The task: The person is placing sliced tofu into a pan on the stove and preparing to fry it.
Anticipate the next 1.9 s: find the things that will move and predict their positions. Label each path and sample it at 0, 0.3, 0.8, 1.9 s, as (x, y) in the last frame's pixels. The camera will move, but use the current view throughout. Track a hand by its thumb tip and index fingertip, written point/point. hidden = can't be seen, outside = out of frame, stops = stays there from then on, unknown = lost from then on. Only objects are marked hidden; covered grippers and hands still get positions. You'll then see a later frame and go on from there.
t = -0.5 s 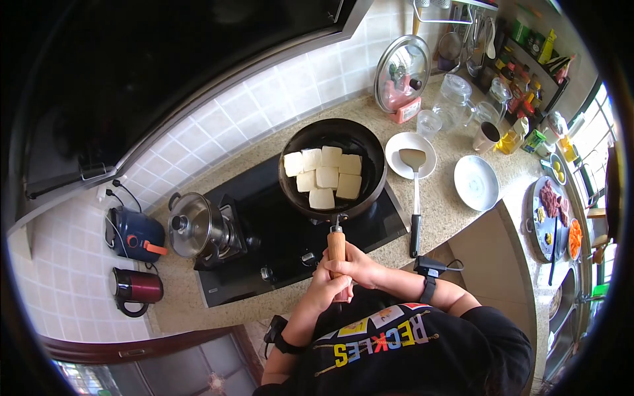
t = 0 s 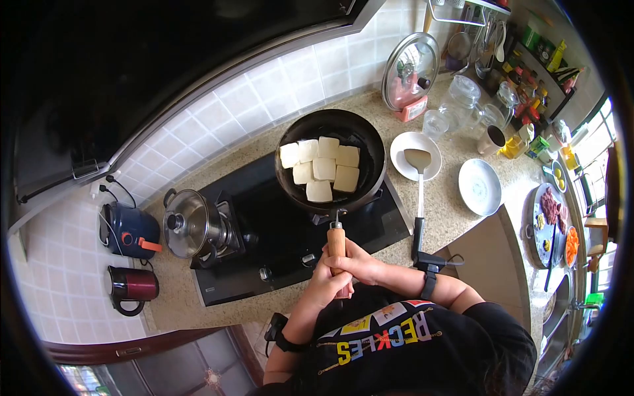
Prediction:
left hand: (347, 271)/(344, 250) (352, 268)/(345, 245) (357, 267)/(354, 255) (354, 278)/(350, 272)
right hand: (327, 257)/(324, 247) (331, 254)/(326, 246) (337, 254)/(331, 249) (329, 267)/(329, 266)

